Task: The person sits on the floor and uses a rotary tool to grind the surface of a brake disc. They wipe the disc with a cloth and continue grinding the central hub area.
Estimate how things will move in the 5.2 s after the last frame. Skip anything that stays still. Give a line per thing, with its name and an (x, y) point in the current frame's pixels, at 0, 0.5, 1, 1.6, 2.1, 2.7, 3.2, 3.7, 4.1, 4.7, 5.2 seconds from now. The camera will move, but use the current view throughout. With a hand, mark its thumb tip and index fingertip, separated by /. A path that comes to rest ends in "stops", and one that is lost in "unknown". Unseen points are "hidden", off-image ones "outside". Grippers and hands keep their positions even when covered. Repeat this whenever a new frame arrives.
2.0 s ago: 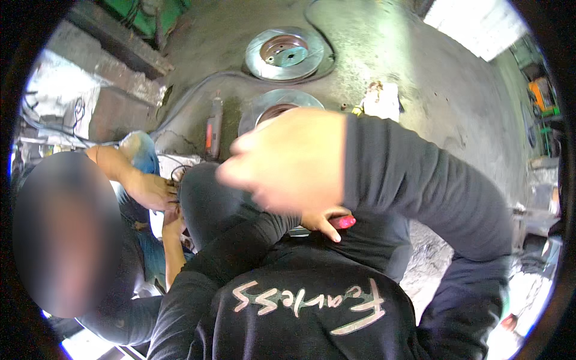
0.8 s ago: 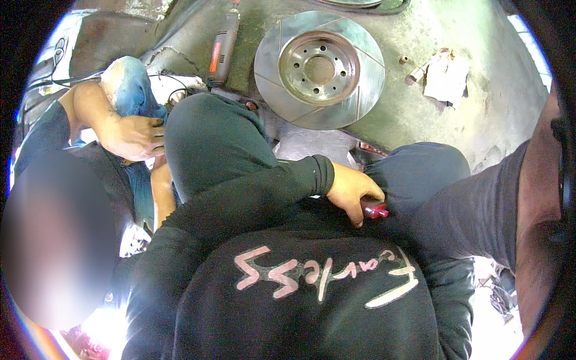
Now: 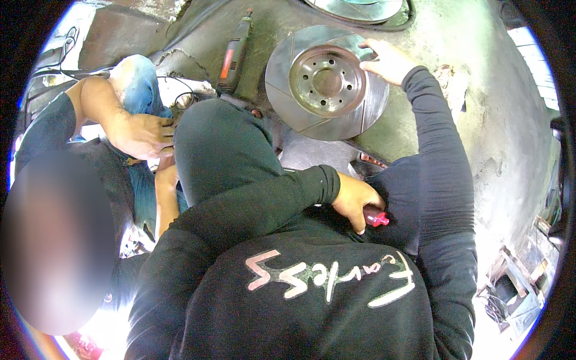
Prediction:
right hand: (361, 64)/(362, 43) (358, 62)/(358, 44) (342, 61)/(340, 45) (307, 87)/(322, 83) (309, 83)/(326, 79) (309, 86)/(327, 79) (308, 83)/(327, 77) (307, 84)/(325, 78) (305, 69)/(321, 73) (475, 78)/(463, 71) (399, 83)/(399, 79)

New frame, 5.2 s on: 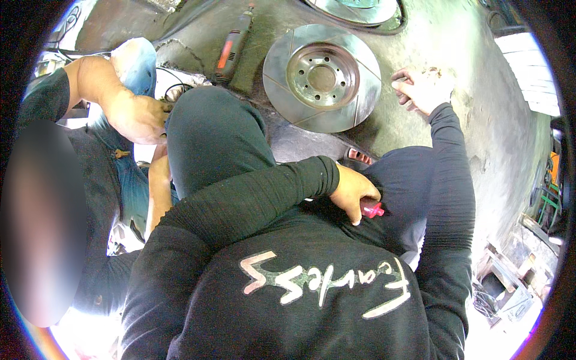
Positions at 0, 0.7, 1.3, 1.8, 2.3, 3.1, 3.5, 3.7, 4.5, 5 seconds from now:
left hand: (352, 226)/(371, 206) (353, 225)/(368, 206) (352, 224)/(371, 204) (350, 226)/(365, 207) (352, 226)/(363, 208) (352, 227)/(361, 211) (353, 226)/(362, 213) (354, 226)/(363, 213) (352, 227)/(358, 213) (351, 226)/(356, 212)
right hand: (391, 83)/(391, 80) (395, 77)/(393, 76) (392, 77)/(390, 74) (336, 90)/(335, 75) (301, 108)/(305, 84) (299, 124)/(303, 95) (294, 120)/(304, 89) (293, 119)/(306, 87) (299, 112)/(302, 91) (297, 115)/(309, 99)

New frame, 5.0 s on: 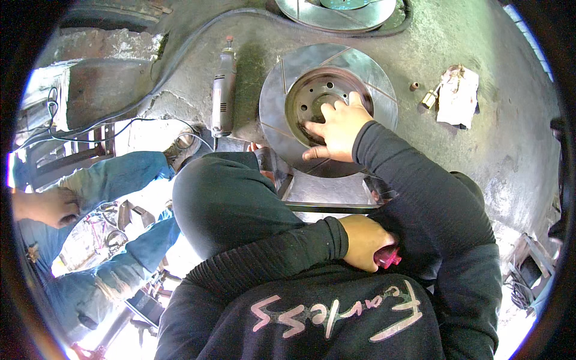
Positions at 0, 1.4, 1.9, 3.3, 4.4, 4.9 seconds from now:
small red bottle with pink cap: (387, 257) (386, 259) (388, 261) (229, 313) (244, 289) (278, 283)
white and dark brown cloth: (457, 95) (457, 95) (457, 95) (448, 100) (433, 108) (433, 110)
left hand: (372, 268)/(378, 250) (374, 270)/(391, 249) (373, 270)/(392, 249) (256, 307)/(238, 297) (265, 286)/(256, 274) (297, 281)/(294, 271)
right hand: (307, 157)/(319, 130) (385, 63)/(389, 62) (416, 49)/(421, 44) (475, 78)/(464, 66) (443, 85)/(449, 71) (441, 87)/(446, 69)

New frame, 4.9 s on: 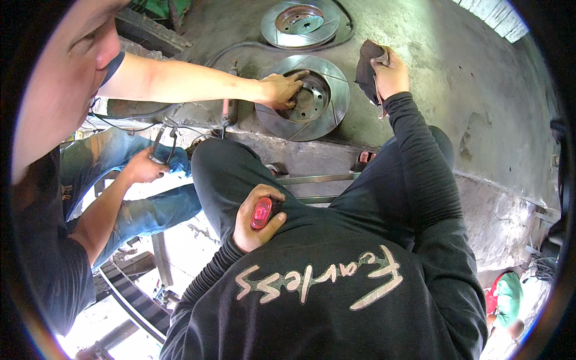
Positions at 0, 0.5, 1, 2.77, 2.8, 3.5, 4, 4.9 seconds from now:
small red bottle with pink cap: (264, 212) (266, 207) (284, 201) (283, 209) stops
white and dark brown cloth: (369, 74) (365, 74) (359, 101) (326, 101) (327, 101) (332, 84) (335, 84) (327, 107)
left hand: (282, 215)/(277, 195) (283, 210)/(280, 193) (299, 206)/(296, 190) stops
right hand: (371, 58)/(372, 47) (366, 59)/(367, 48) (346, 72)/(339, 69) (283, 136)/(282, 105) (284, 136)/(283, 106) (287, 121)/(284, 94) (284, 116)/(281, 90) (302, 95)/(323, 78)

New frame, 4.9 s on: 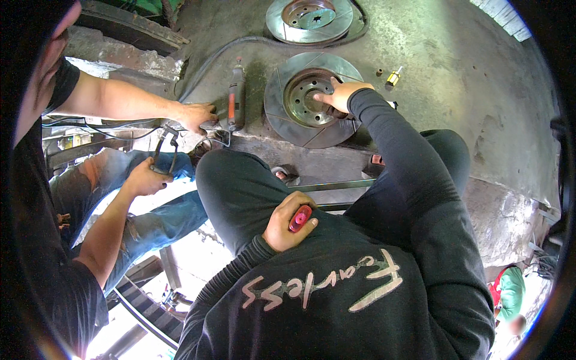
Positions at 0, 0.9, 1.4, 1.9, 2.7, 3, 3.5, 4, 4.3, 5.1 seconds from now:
white and dark brown cloth: (340, 108) (380, 101) (378, 105) (377, 104) (351, 98) (367, 81) (419, 99) (383, 114) (381, 110) (378, 111)
right hand: (314, 95)/(335, 76) (373, 101)/(381, 71) (372, 104)/(379, 74) (371, 101)/(380, 73) (333, 103)/(329, 98) (368, 69)/(369, 69) (429, 76)/(428, 76) (372, 107)/(383, 78) (372, 102)/(376, 70) (370, 102)/(376, 71)

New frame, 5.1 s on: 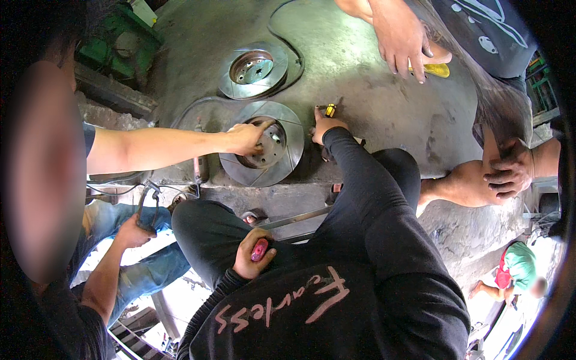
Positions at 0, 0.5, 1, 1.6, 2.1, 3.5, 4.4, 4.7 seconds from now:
white and dark brown cloth: (327, 144) (326, 144) (327, 145) (327, 119) (337, 97) stops
right hand: (317, 138)/(320, 108) (315, 137)/(319, 110) (315, 135)/(319, 107) (316, 105)/(323, 97) (341, 76)/(352, 74) (344, 74)/(348, 72) (346, 75)/(348, 75) (345, 76)/(347, 78)

